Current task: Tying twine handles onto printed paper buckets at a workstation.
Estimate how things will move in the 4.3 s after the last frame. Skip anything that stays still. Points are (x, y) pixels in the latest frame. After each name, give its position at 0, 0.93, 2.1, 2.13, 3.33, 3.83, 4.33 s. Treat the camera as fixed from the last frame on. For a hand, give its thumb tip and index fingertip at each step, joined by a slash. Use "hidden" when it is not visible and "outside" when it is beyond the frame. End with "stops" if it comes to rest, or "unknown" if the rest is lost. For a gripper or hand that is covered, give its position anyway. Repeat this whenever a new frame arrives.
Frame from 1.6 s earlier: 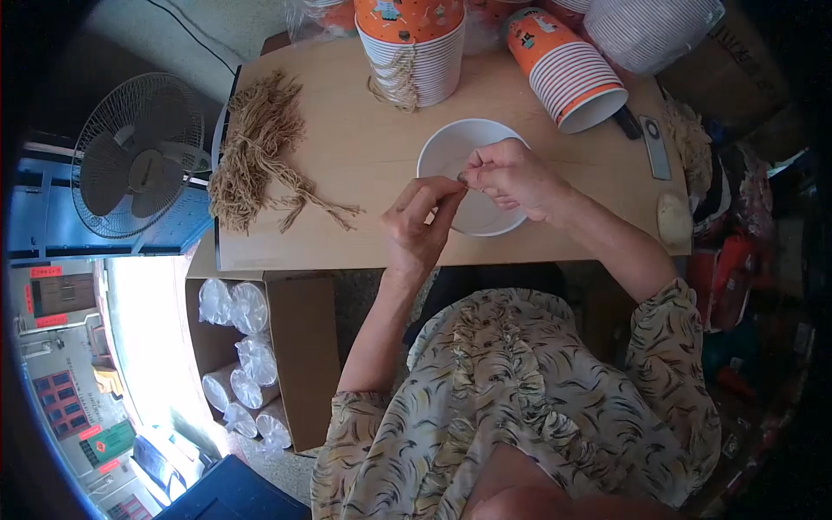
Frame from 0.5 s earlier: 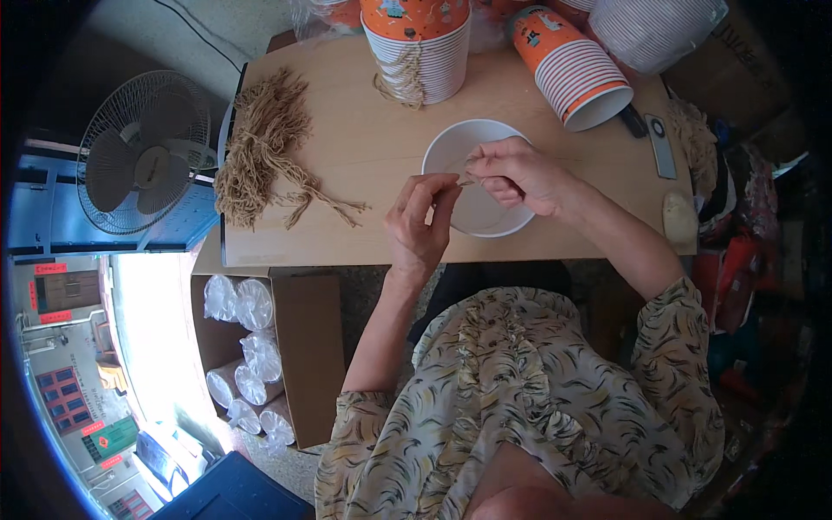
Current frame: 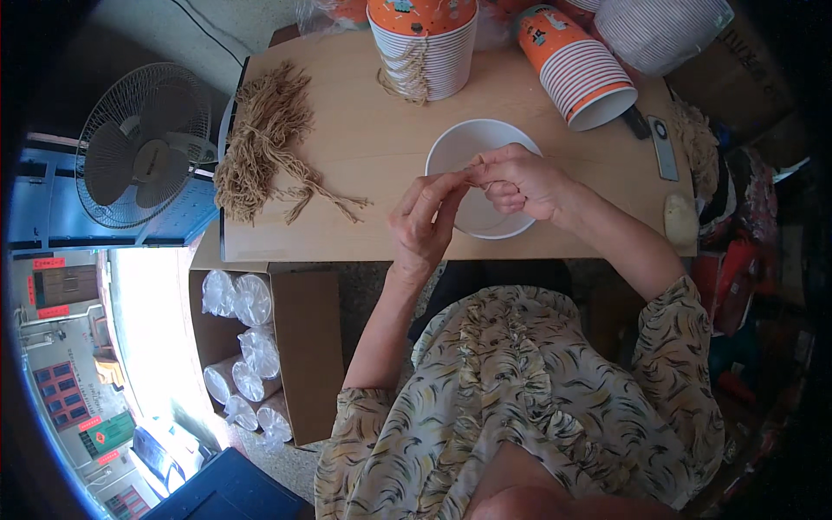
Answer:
piece of tan twine: (469, 174) (470, 167) (481, 186) (481, 187) (485, 196) stops
left hand: (461, 188)/(462, 174) (448, 182)/(451, 175) (467, 188)/(473, 183) (467, 187)/(473, 183) (473, 187)/(478, 191) (477, 191)/(481, 191) (481, 199)/(481, 190)
right hand: (469, 169)/(475, 179) (488, 156)/(481, 152) (488, 195)/(495, 188) (488, 195)/(495, 187) (493, 197)/(496, 191) (493, 188)/(492, 192) (494, 187)/(491, 190)

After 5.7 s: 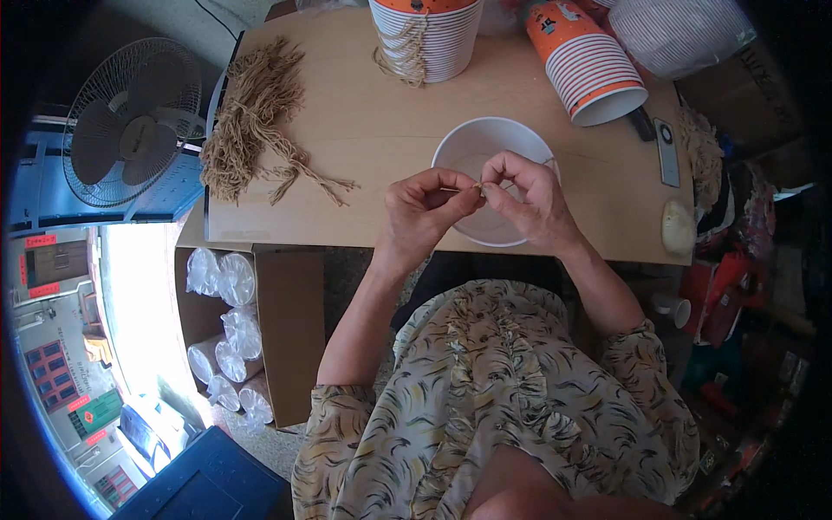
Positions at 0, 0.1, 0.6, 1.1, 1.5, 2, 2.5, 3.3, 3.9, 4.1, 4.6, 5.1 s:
left hand: (472, 192)/(474, 187) (472, 192)/(474, 187) (469, 190)/(472, 185) (464, 187)/(467, 182) (465, 194)/(465, 187) (465, 198)/(464, 188) (463, 193)/(462, 182) (463, 194)/(463, 176) (468, 193)/(459, 167) (470, 193)/(459, 168) (470, 194)/(460, 163) (475, 187)/(479, 181)
right hand: (487, 189)/(488, 189) (486, 188)/(488, 188) (483, 189)/(486, 184) (484, 194)/(488, 187) (485, 186)/(481, 185) (481, 192)/(482, 193) (491, 179)/(484, 186) (489, 179)/(486, 184) (490, 180)/(487, 187) (487, 183)/(483, 185) (493, 173)/(491, 181) (491, 172)/(493, 172)

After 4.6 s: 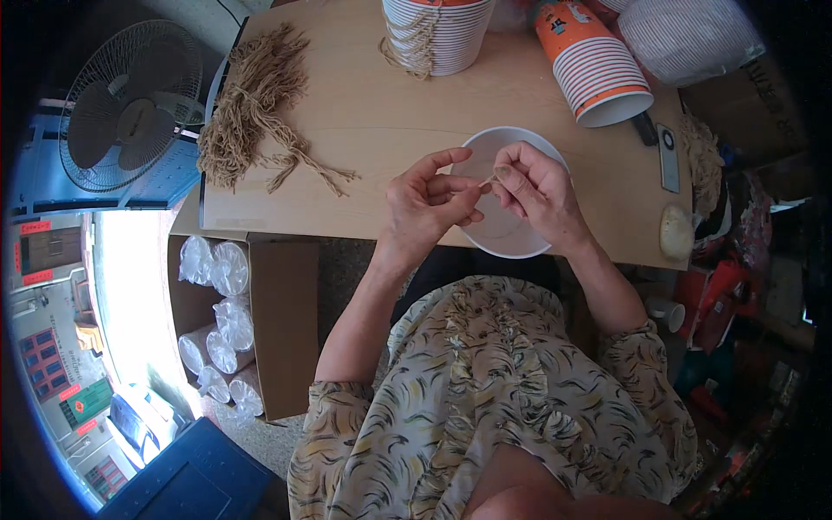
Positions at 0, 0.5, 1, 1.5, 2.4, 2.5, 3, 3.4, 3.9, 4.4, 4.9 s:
orange printed paper bucket: (511, 190) (511, 190) (511, 190) (511, 190) (527, 62) (557, 47) hidden outside outside outside outside
piece of tan twine: (489, 182) (492, 178) (502, 182) (544, 155) (405, 146) (409, 106) outside outside (403, 3) (406, 23) (409, 31)
left hand: (475, 188)/(465, 157) (481, 181)/(485, 176) (497, 195)/(497, 189) (480, 215)/(481, 208) (439, 152)/(443, 141) (469, 136)/(471, 120) outside outside outside (369, 1)/(377, 1) (371, 8)/(377, 12)
right hand: (500, 168)/(497, 176) (499, 167)/(500, 167) (525, 172)/(532, 172) (577, 127)/(573, 132) (657, 168)/(616, 20) (667, 141)/(630, 16) unknown

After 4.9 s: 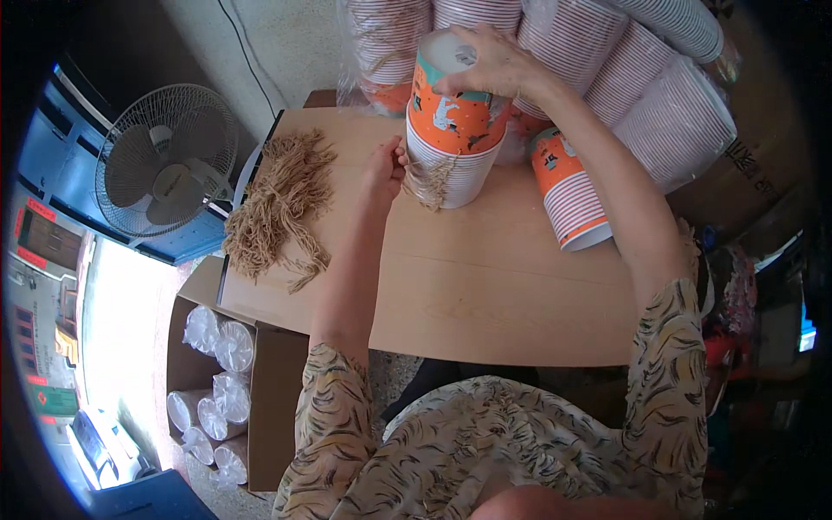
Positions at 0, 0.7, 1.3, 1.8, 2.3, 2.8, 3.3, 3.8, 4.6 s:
orange printed paper bucket: (456, 95) (457, 116) stops
orange printed paper bucket: (585, 234) (585, 234) (617, 256) (502, 305) (486, 327) (483, 340) (475, 341) stops
left hand: (393, 135)/(398, 139) (484, 204)/(482, 200) (563, 214)/(562, 208) (462, 299)/(468, 280) (431, 282)/(449, 282) (438, 332)/(448, 318) (439, 330)/(446, 307) (434, 324)/(443, 310) (448, 336)/(453, 323)
right hand: (445, 90)/(454, 35) (648, 218)/(641, 219) (584, 267)/(588, 272) (499, 364)/(527, 342) (480, 378)/(537, 315) (473, 367)/(523, 309) (464, 371)/(502, 321) (470, 364)/(515, 308) (464, 362)/(504, 311)

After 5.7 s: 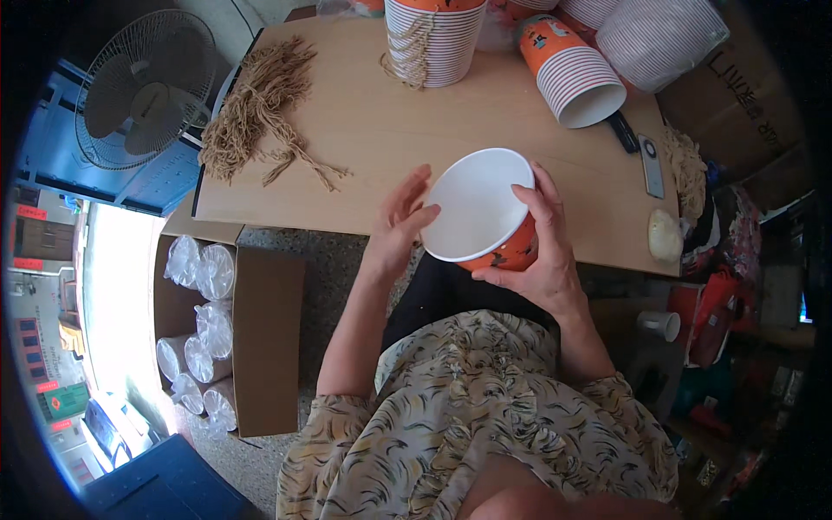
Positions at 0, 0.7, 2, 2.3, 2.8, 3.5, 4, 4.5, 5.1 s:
orange printed paper bucket: (482, 211) (475, 225) (463, 129) stops
piece of tan twine: hidden hidden hidden hidden (415, 239) (494, 262) (494, 258) (490, 258) (500, 256)
left hand: (437, 207)/(429, 171) (452, 185)/(456, 180) (311, 170)/(310, 169) (316, 152)/(307, 159) (404, 228)/(403, 228) (457, 264)/(454, 265) (491, 267)/(490, 261) (478, 259)/(469, 254) (484, 247)/(477, 243)
right hand: (485, 271)/(521, 185) (473, 294)/(500, 219) (483, 196)/(505, 157) (490, 240)/(502, 207) (472, 252)/(467, 229) (530, 253)/(527, 265) (504, 253)/(491, 252) (499, 257)/(499, 262) (500, 231)/(500, 237)

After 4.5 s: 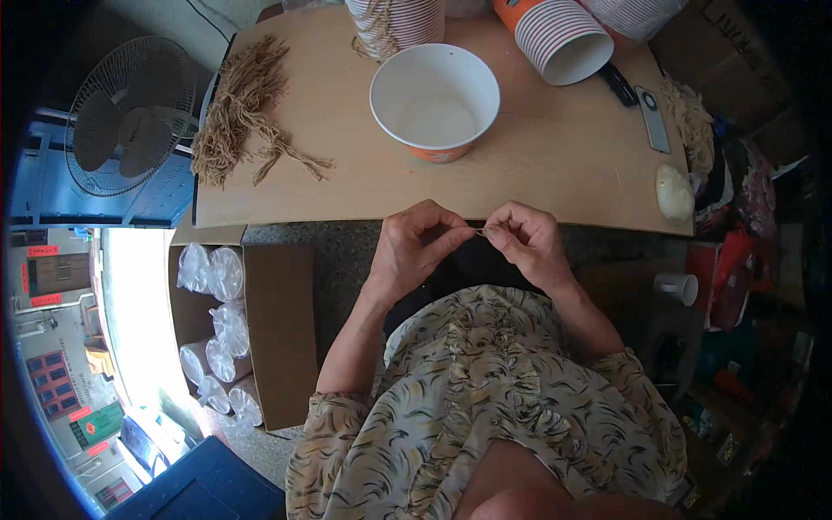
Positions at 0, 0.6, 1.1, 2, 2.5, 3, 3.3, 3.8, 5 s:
orange printed paper bucket: (434, 101) (434, 101) (434, 101) (441, 150) (449, 153) (450, 142) (431, 127) (414, 126) (415, 114)
piece of tan twine: (480, 231) (489, 229) (496, 234) (477, 230) (478, 232) (477, 232) (479, 234) (468, 231) (494, 189)
left hand: (467, 234)/(457, 230) (470, 222)/(463, 218) (443, 186)/(438, 164) (429, 223)/(436, 209) (435, 224)/(443, 214) (437, 216)/(450, 198) (437, 200)/(452, 190) (437, 182)/(444, 170) (471, 165)/(472, 179)
right hand: (488, 230)/(490, 236) (485, 202)/(488, 209) (492, 186)/(492, 188) (464, 194)/(471, 200) (471, 201)/(477, 206) (463, 202)/(470, 198) (470, 186)/(468, 168) (453, 185)/(447, 183) (500, 196)/(505, 176)

